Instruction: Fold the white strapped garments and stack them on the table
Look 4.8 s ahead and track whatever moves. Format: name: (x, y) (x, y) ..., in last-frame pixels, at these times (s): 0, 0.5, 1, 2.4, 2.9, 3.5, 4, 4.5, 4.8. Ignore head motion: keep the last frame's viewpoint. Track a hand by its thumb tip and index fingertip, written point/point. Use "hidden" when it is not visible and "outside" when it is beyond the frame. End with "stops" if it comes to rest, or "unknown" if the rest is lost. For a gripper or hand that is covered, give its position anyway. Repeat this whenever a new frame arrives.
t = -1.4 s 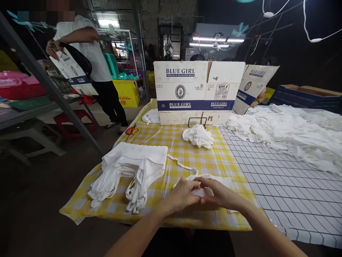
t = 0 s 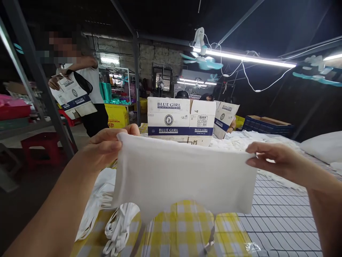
white strapped garment: (184, 178) (170, 216) (220, 213) hidden (196, 226) (189, 211) (191, 202) (189, 201) (185, 201)
left hand: (127, 144)/(128, 154) (198, 162)/(190, 172) (186, 247)/(193, 240) unknown

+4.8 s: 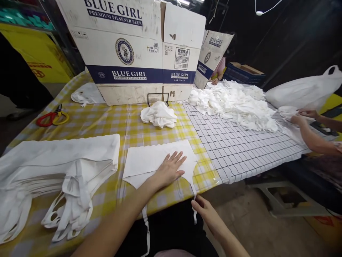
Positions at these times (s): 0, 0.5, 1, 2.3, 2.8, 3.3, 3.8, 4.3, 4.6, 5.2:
left hand: (183, 171)/(187, 158) (183, 171)/(187, 159) (183, 169)/(186, 157) (248, 213)/(244, 215) (231, 213)/(231, 207) (199, 191)/(207, 193) (187, 178)/(188, 176) (176, 162)/(177, 166) (176, 161)/(179, 162) (178, 161)/(178, 162)
right hand: (194, 200)/(189, 201) (218, 221)/(218, 232) (249, 235)/(239, 220) (258, 204)/(257, 201) (240, 192)/(236, 196) (206, 193)/(206, 200) (194, 177)/(193, 183) (187, 159)/(185, 164) (185, 159)/(184, 163) (179, 158)/(178, 161)

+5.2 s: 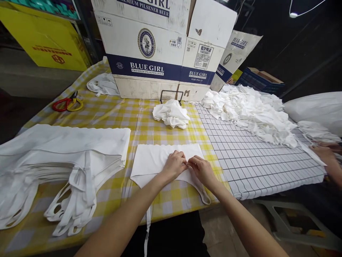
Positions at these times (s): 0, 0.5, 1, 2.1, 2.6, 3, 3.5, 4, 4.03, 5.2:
white strapped garment: (163, 163) (164, 162) (164, 162) (171, 166) (168, 170) (169, 168) (159, 181) (165, 171) (165, 171) (167, 165)
left hand: (189, 166)/(188, 167) (189, 166)/(188, 167) (189, 166)/(189, 168) (151, 167)/(158, 156) (148, 172)/(153, 159) (146, 173)/(153, 158) outside/(191, 231) (169, 219)/(170, 237) (169, 221)/(170, 239) (153, 175)/(154, 178)
right hand: (191, 163)/(189, 166) (191, 163)/(190, 167) (195, 168)/(193, 172) (158, 239)/(155, 225) outside unknown

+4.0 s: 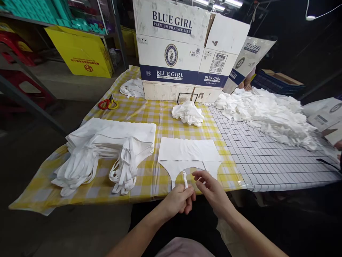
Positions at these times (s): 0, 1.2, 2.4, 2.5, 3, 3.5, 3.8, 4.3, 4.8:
white strapped garment: (189, 153) (188, 151) (187, 153) (187, 153) (186, 152) (188, 154) (190, 151) (193, 152) (198, 150)
left hand: (194, 188)/(195, 201) (176, 160)/(177, 162) (180, 156)/(181, 157) (180, 156)/(181, 157) (180, 156)/(179, 159) (171, 159)/(181, 157) (167, 145)/(168, 137) (165, 143)/(162, 144) (165, 139)/(165, 138)
right hand: (198, 181)/(193, 175) (188, 159)/(190, 161) (189, 158)/(183, 159) (189, 158)/(183, 159) (186, 158)/(180, 159) (180, 204)/(173, 202) (208, 160)/(202, 155) (211, 144)/(214, 144) (214, 141)/(220, 143)

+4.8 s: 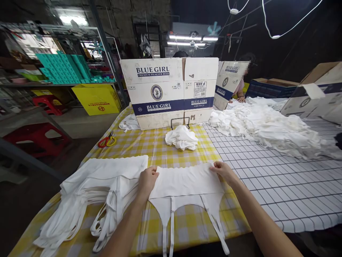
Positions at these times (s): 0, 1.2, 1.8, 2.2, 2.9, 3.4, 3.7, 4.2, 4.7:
white strapped garment: (186, 186) outside (100, 182) (107, 175) (102, 176) stops
white strapped garment: hidden hidden hidden hidden (179, 136) (205, 118) (208, 156) (186, 190) (190, 196)
left hand: (158, 173)/(158, 171) outside (78, 165)/(79, 168) (84, 164)/(85, 165) (112, 171)/(115, 158) (167, 183)/(167, 167) (195, 178)/(181, 157) (162, 190)/(162, 178) (165, 186)/(173, 167)
right hand: (210, 167)/(217, 169) (112, 168)/(120, 174) (140, 160)/(143, 164) (143, 159)/(143, 162) (188, 130)/(189, 132) (223, 92)/(219, 97) (229, 101)/(225, 108) (209, 175)/(209, 175) (174, 181)/(167, 176)

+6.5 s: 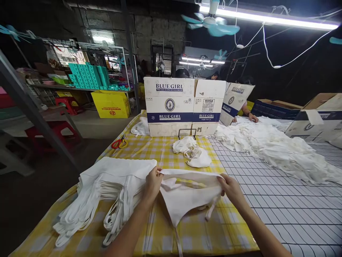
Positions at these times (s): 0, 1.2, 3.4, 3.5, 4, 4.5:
white strapped garment: (190, 193) (191, 210) hidden (197, 219) (193, 199) (189, 195)
left hand: (161, 173)/(163, 172) (171, 190)/(172, 187) unknown
right hand: (218, 177)/(219, 184) (217, 188)/(217, 191) unknown

